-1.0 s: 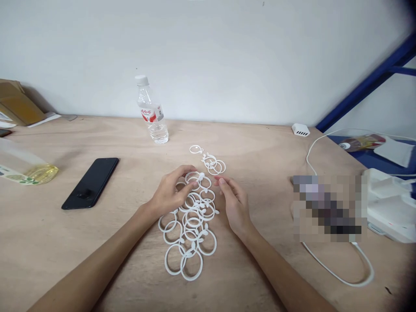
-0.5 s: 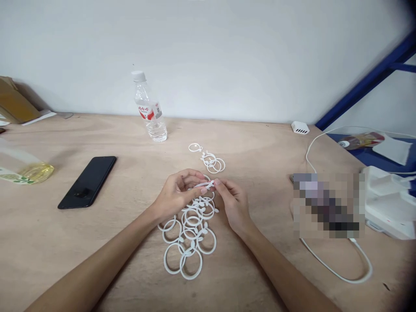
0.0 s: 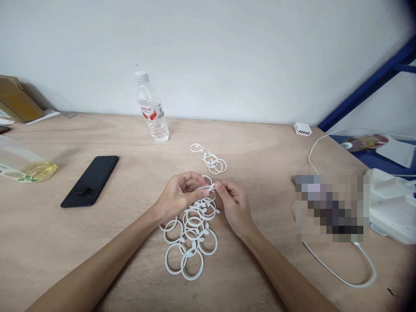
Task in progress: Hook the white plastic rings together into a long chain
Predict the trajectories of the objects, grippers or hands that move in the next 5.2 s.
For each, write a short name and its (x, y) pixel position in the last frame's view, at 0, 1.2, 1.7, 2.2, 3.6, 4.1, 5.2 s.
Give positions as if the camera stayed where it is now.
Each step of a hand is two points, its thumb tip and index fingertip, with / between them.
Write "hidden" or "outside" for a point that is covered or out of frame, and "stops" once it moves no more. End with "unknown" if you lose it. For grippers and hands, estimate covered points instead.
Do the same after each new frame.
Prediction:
white plastic ring: hidden hidden (207, 168) (212, 194) hidden hidden hidden
white plastic ring: hidden hidden (222, 170) (222, 170) (222, 170) (224, 172) (217, 185)
left hand: (214, 193)/(206, 185) (217, 174)/(215, 176) (212, 171)/(213, 174) (208, 205)/(211, 194) (211, 182)/(209, 185) (222, 176)/(217, 180) (218, 192)/(212, 172)
right hand: (216, 182)/(214, 194) (223, 179)/(215, 182) (235, 174)/(221, 177) (218, 179)/(213, 182) (228, 174)/(220, 178) (235, 172)/(225, 178) (226, 177)/(218, 181)

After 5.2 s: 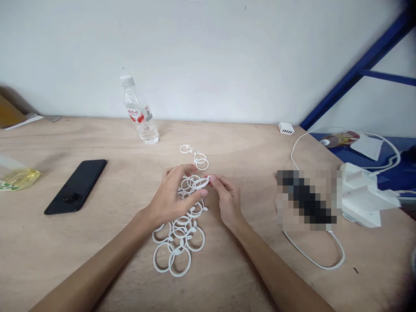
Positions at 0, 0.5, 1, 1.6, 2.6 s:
white plastic ring: (202, 164) (202, 164) (202, 164) (203, 168) (190, 193)
left hand: (203, 190)/(198, 172) (203, 188)/(206, 178) (200, 179)/(202, 175) (211, 169)/(201, 174) (186, 199)/(196, 186)
right hand: (211, 176)/(204, 180) (208, 178)/(200, 178) (207, 179)/(200, 180) (202, 183)/(195, 183) (198, 186)/(194, 192)

